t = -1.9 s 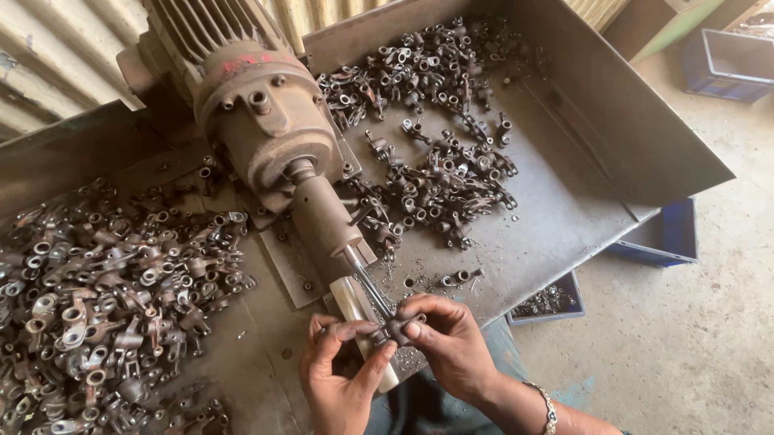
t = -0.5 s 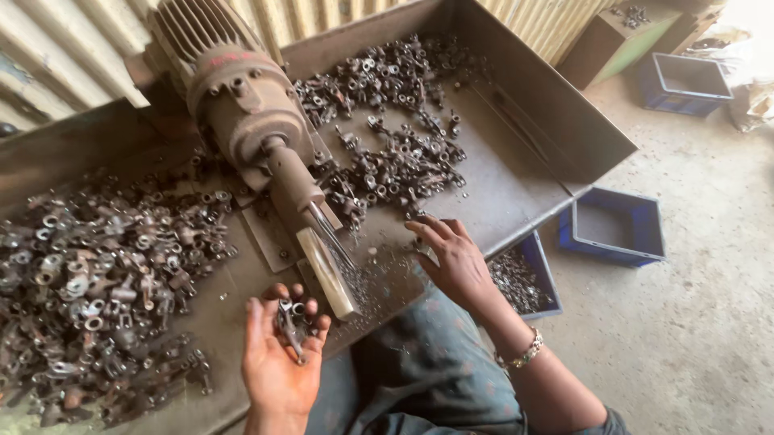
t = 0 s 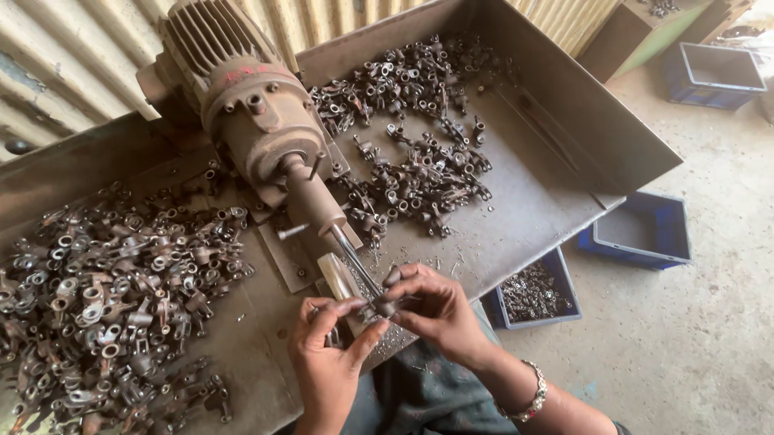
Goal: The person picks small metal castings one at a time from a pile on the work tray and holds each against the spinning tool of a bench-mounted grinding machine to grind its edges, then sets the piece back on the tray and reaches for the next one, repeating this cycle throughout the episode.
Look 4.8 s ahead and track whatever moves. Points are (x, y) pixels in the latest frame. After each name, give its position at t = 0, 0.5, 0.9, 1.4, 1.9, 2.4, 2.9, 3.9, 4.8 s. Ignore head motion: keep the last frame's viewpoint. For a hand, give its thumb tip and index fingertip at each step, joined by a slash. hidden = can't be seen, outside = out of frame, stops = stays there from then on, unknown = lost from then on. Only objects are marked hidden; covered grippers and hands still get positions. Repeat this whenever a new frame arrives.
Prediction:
small metal rocker arm casting: (382, 307) (379, 304) (360, 269) (363, 352) (296, 361) hidden hidden hidden hidden
small metal rocker arm casting: hidden hidden hidden hidden (447, 232) (398, 301) (393, 305) (279, 278) hidden
small metal rocker arm casting: hidden hidden hidden hidden hidden hidden hidden (446, 243) (393, 307)
left hand: (381, 323)/(361, 304) (375, 317)/(362, 309) (358, 284)/(348, 273) (331, 322)/(339, 318) (277, 329)/(290, 320) (394, 330)/(365, 301) (378, 313)/(361, 296) (269, 288)/(243, 291) (384, 310)/(369, 299)
right hand: (398, 324)/(393, 302) (397, 303)/(392, 296) (378, 269)/(376, 263) (417, 272)/(415, 258) (441, 244)/(453, 221) (411, 291)/(403, 287) (403, 295)/(407, 292) (423, 250)/(431, 235) (408, 299)/(405, 293)

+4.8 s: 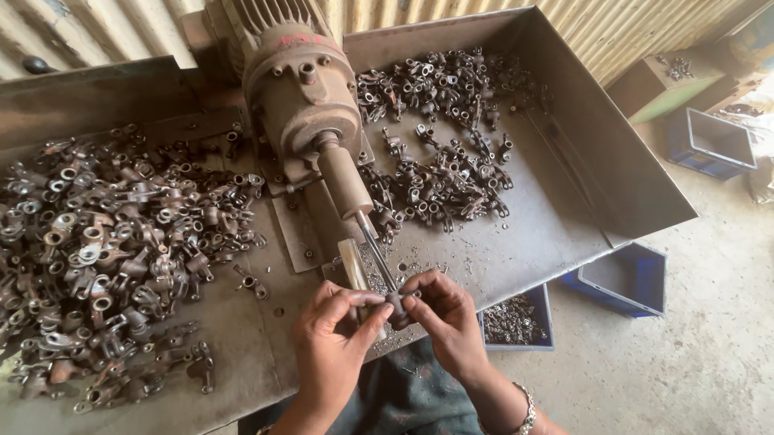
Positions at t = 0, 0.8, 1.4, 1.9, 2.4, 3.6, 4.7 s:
small metal rocker arm casting: (395, 306) (380, 259) (312, 333) (337, 337) hidden hidden hidden
small metal rocker arm casting: hidden hidden (451, 226) (445, 274) (397, 304) (305, 334) hidden
left hand: (388, 307)/(376, 293) (370, 269)/(362, 260) (289, 298)/(317, 308) (374, 321)/(370, 317) (385, 311)/(376, 294) (262, 313)/(293, 312) (382, 313)/(369, 305)
right hand: (410, 300)/(407, 294) (394, 259)/(396, 262) (436, 227)/(450, 200) (436, 293)/(434, 260) (416, 307)/(408, 295) (454, 240)/(463, 218) (412, 313)/(402, 293)

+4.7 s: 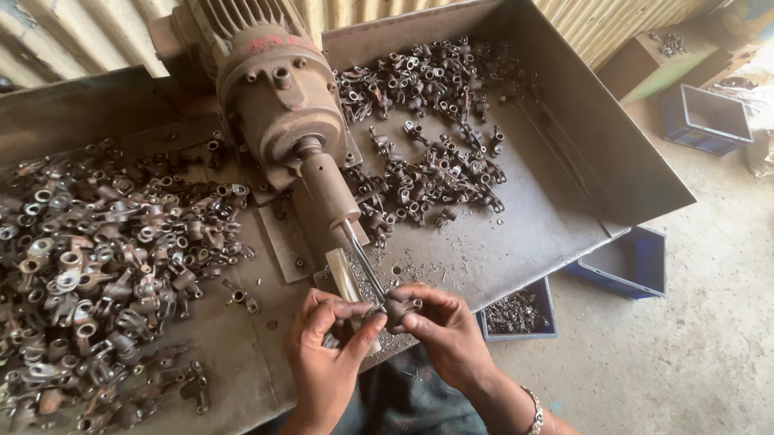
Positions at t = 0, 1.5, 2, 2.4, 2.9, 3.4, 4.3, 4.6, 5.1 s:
small metal rocker arm casting: (397, 311) (297, 366) hidden hidden hidden hidden hidden hidden hidden
small metal rocker arm casting: (445, 217) (451, 232) (395, 309) (393, 307) (372, 274) (382, 294) (384, 321) (284, 364) (276, 355)
left hand: (378, 318)/(364, 311) (274, 320)/(284, 312) (388, 324)/(364, 298) (383, 321)/(363, 308) (370, 285)/(360, 271) (345, 307)/(344, 293) (369, 343)/(357, 329) (256, 348)/(297, 359) (252, 320)/(252, 310)
right hand: (409, 315)/(398, 295) (457, 234)/(451, 217) (407, 304)/(398, 292) (408, 309)/(406, 298) (388, 273)/(388, 266) (399, 297)/(388, 284) (397, 321)/(405, 328) (483, 215)/(495, 200) (490, 244)/(486, 226)

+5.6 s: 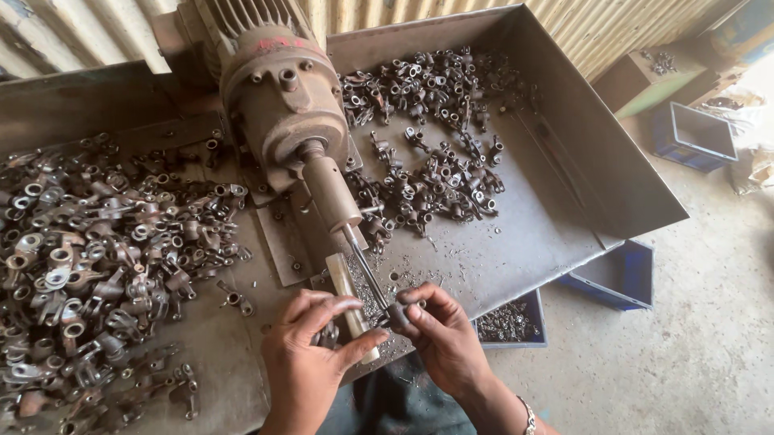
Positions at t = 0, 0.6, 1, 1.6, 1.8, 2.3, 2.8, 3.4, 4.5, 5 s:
small metal rocker arm casting: (400, 317) (378, 287) (378, 328) hidden hidden hidden hidden hidden hidden hidden
small metal rocker arm casting: hidden hidden hidden hidden (457, 261) (388, 308) (379, 290) (379, 359) hidden hidden
small metal rocker arm casting: hidden hidden hidden hidden hidden (475, 265) (475, 265) (475, 265) (377, 290) (390, 320)
left hand: (383, 334)/(353, 300) (368, 300)/(356, 281) (377, 330)/(363, 316) (273, 300)/(250, 282) (369, 323)/(354, 302) (378, 322)/(363, 310) (369, 301)/(360, 293) (350, 340)/(353, 340) (371, 292)/(358, 289) (377, 318)/(366, 315)
right hand: (413, 309)/(410, 302) (394, 287)/(394, 278) (398, 319)/(404, 319) (490, 218)/(496, 206) (472, 262)/(476, 252) (408, 312)/(409, 293) (396, 290)/(400, 277) (439, 328)/(430, 312) (382, 268)/(392, 276) (401, 301)/(401, 306)

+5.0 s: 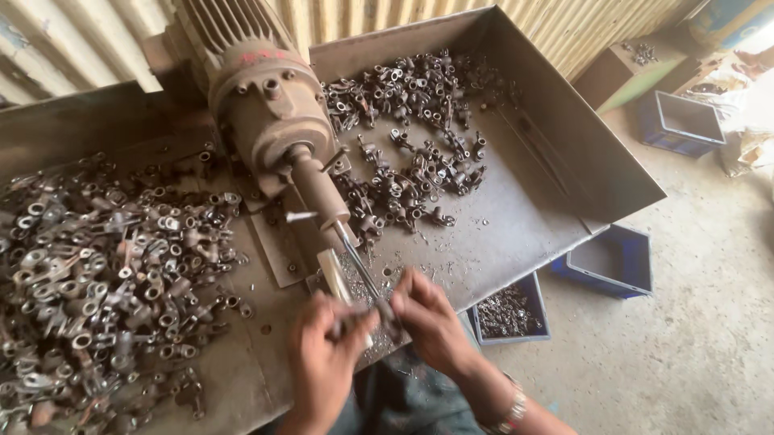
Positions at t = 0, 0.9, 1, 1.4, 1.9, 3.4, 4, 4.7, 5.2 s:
small metal rocker arm casting: hidden (385, 306) (384, 307) (384, 308) (360, 265) hidden hidden hidden hidden
small metal rocker arm casting: hidden hidden hidden hidden hidden (377, 296) (377, 344) (303, 329) hidden
small metal rocker arm casting: hidden hidden hidden hidden hidden hidden hidden (411, 286) (380, 303)
left hand: (371, 314)/(361, 311) (381, 323)/(363, 298) (374, 315)/(359, 298) (372, 315)/(353, 305) (350, 274)/(340, 269) (364, 302)/(352, 288) (346, 329)/(344, 329) (347, 321)/(334, 298) (371, 316)/(357, 298)
right hand: (393, 295)/(394, 300) (397, 304)/(391, 297) (397, 296)/(393, 293) (394, 297)/(397, 297) (372, 259)/(376, 260) (388, 292)/(386, 285) (395, 336)/(390, 330) (423, 287)/(418, 274) (396, 304)/(392, 293)

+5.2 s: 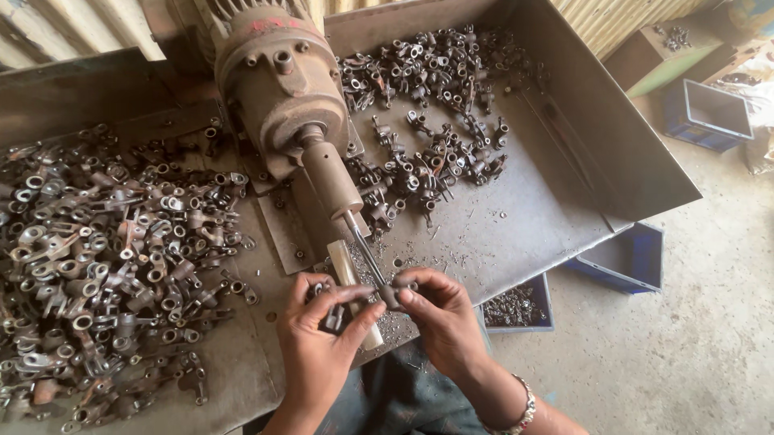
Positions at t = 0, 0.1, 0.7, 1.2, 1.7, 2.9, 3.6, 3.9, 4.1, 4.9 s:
small metal rocker arm casting: (389, 295) (385, 290) (374, 265) hidden hidden hidden hidden hidden hidden hidden
small metal rocker arm casting: hidden hidden hidden (433, 221) (399, 303) (390, 322) hidden hidden hidden hidden
small metal rocker arm casting: hidden hidden hidden hidden hidden hidden (407, 303) (389, 299) (387, 296) (303, 328)
left hand: (380, 308)/(366, 288) (377, 298)/(366, 284) (366, 272)/(354, 261) (190, 272)/(151, 255) (390, 311)/(378, 291) (379, 311)/(371, 313) (388, 322)/(366, 293) (377, 307)/(361, 293) (376, 304)/(362, 295) (274, 299)/(298, 296)
right hand: (405, 296)/(402, 284) (402, 291)/(398, 281) (387, 262)/(389, 259) (421, 226)/(436, 204) (414, 287)/(411, 294) (399, 302)/(401, 311) (417, 287)/(415, 284) (397, 292)/(398, 282) (401, 295)/(399, 284) (388, 241)/(392, 229)

